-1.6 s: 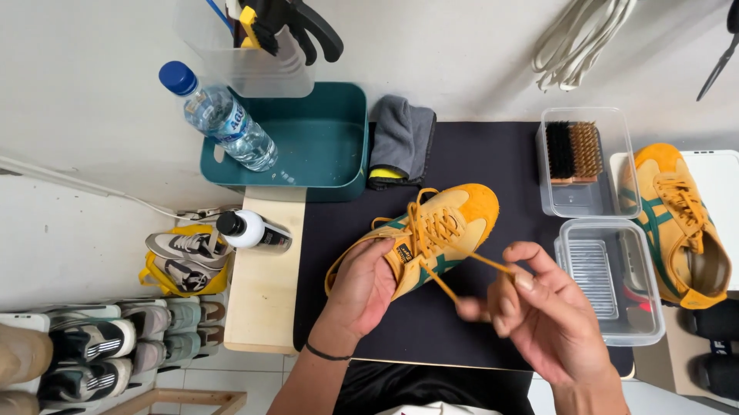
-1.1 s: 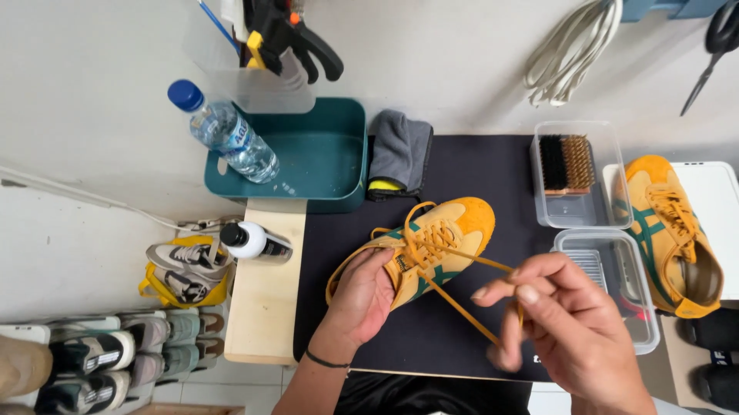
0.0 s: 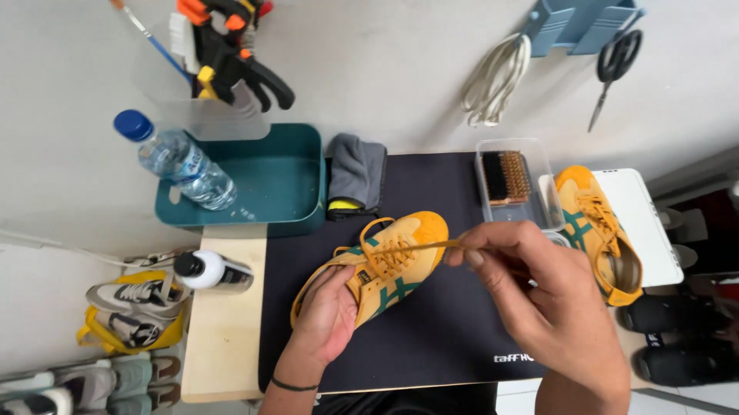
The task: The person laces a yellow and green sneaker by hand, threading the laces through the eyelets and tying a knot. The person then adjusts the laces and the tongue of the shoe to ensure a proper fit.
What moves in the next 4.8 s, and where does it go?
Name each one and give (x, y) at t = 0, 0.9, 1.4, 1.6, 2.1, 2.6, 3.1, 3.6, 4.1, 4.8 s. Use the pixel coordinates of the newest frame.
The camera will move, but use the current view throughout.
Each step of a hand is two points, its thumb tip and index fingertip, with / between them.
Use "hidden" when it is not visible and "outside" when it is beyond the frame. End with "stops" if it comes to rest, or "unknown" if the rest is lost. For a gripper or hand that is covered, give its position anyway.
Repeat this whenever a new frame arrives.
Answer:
yellow shoelace: (398, 250) (371, 251) (371, 253) (375, 253) (383, 257) (384, 286) (393, 279) (384, 272) (384, 264) (388, 263)
left hand: (354, 263)/(370, 249) (354, 272)/(362, 259) (353, 273)/(358, 262) (353, 273)/(360, 260) (358, 272)/(365, 266) (354, 270)/(370, 258) (357, 265)/(371, 257) (365, 274)/(364, 268) (362, 265)/(367, 263) (355, 282)/(348, 304)
right hand: (475, 254)/(466, 251) (373, 283)/(386, 277) (370, 284)/(379, 290) (375, 288)/(381, 290) (385, 289)/(389, 293) (413, 381)/(419, 385) (435, 324)/(456, 330) (388, 315)/(393, 317) (383, 278)/(386, 277) (394, 281)/(400, 280)

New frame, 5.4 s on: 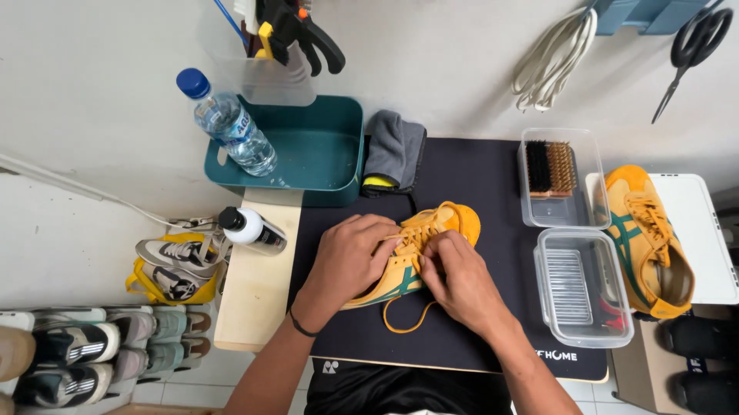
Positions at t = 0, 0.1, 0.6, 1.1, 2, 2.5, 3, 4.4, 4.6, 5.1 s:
left hand: (396, 239)/(401, 231) (397, 237)/(402, 231) (392, 232)/(396, 227) (391, 235)/(399, 224) (391, 237)/(399, 227) (384, 233)/(390, 222) stops
right hand: (424, 257)/(429, 258) (424, 256)/(430, 258) (430, 258)/(423, 247) (434, 261)/(422, 250) (436, 267)/(435, 269) (440, 264)/(443, 275) (451, 291)/(439, 303) (429, 245)/(424, 252) (480, 254)/(468, 261) (491, 232)/(486, 232)

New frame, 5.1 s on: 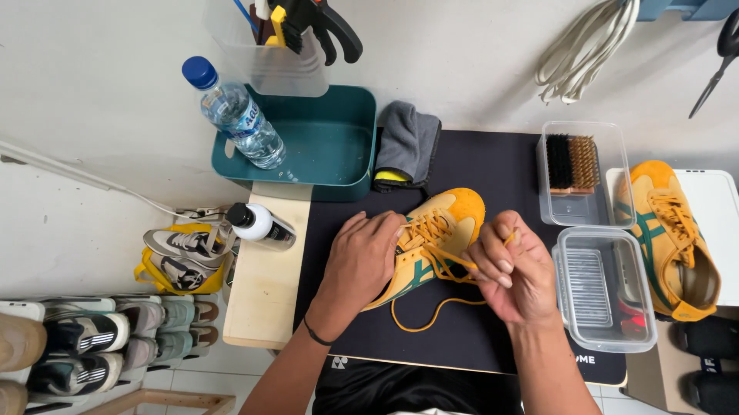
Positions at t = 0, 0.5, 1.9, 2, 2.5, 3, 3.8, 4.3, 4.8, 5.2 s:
yellow and green sneaker: (410, 248) (412, 248) (409, 260) (410, 259) (408, 258) (408, 259) stops
yellow shoelace: (435, 247) (437, 245) (432, 267) (433, 265) (429, 273) (428, 276) (433, 260) (435, 249) (434, 247) (436, 243)
left hand: (399, 232)/(403, 226) (406, 252)/(401, 240) (381, 275)/(367, 290) (384, 280)/(368, 292) (384, 282)/(372, 274) (406, 272)/(402, 274) (411, 253)/(413, 251) (431, 235)/(423, 239) (437, 203)/(438, 209) (430, 249)/(432, 244)
right hand: (513, 234)/(507, 234) (475, 208)/(468, 203) (437, 235)/(436, 240) (444, 229)/(440, 237) (441, 253)/(411, 247) (428, 238)/(426, 245) (426, 252)/(433, 256) (445, 217)/(446, 211) (431, 238)/(433, 240) (479, 191)/(469, 190)

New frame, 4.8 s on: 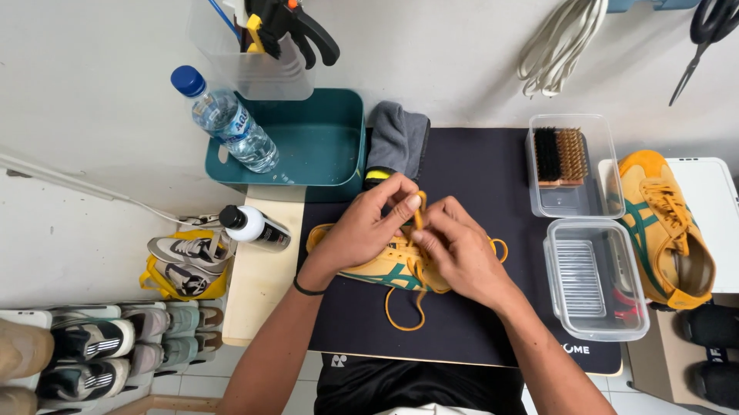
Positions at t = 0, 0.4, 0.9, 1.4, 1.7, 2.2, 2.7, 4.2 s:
yellow shoelace: (419, 242) (421, 238) (414, 236) (416, 243) (427, 237) (431, 235) (427, 220) (420, 224)
left hand: (419, 198)/(421, 205) (416, 244)/(418, 240) (416, 201)/(413, 209) (398, 263)/(393, 250) (390, 274)/(392, 278) (398, 260)/(389, 269) (397, 246)/(389, 248) (403, 239)/(397, 240)
right hand: (416, 234)/(419, 236) (461, 185)/(451, 186) (411, 248)/(415, 243) (425, 213)/(425, 222) (461, 173)/(461, 189) (447, 206)/(455, 206) (420, 248)/(425, 253) (407, 251)/(412, 251)

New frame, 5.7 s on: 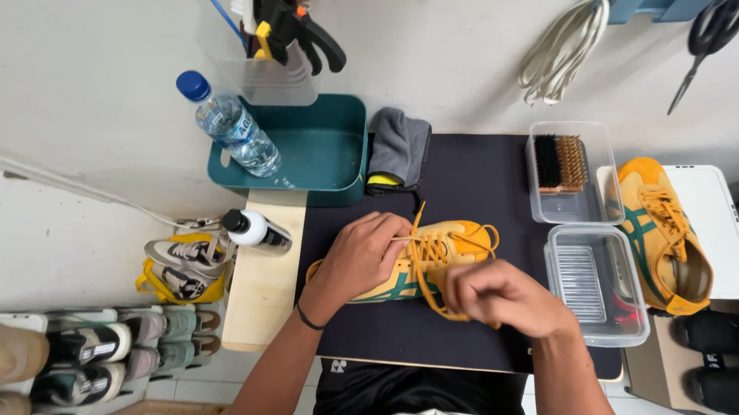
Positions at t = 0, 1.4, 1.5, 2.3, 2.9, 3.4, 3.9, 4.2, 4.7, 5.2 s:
yellow shoelace: (431, 257) (438, 260) (435, 264) (438, 268) (437, 271) (436, 273) (439, 267) (442, 263) (435, 276) (438, 260)
left hand: (404, 240)/(403, 242) (405, 243)/(411, 238) (405, 255)/(406, 252) (409, 277)/(411, 280) (412, 281)/(410, 281) (411, 282)/(411, 282) (412, 283)/(412, 285) (413, 282)/(413, 284) (414, 285)/(413, 281) (420, 284)/(416, 280)
right hand: (469, 318)/(487, 324) (467, 215)/(481, 198) (452, 241)/(443, 237) (449, 229)/(444, 233) (433, 234)/(432, 243) (458, 245)/(428, 244) (457, 210)/(448, 208) (484, 195)/(478, 170) (419, 253)/(426, 259) (465, 198)/(459, 193)

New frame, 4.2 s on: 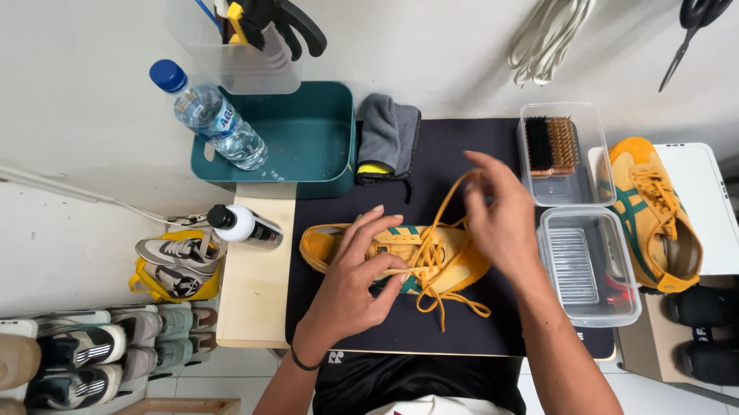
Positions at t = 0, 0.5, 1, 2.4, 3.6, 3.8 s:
left hand: (403, 273)/(404, 275) (405, 276)/(403, 271) (411, 275)/(407, 270) (417, 275)/(410, 278) stops
right hand: (473, 182)/(467, 156) (410, 243)/(417, 249) (455, 185)/(449, 180) (424, 249)/(431, 253) (439, 249)/(431, 243) (460, 217)/(447, 216)

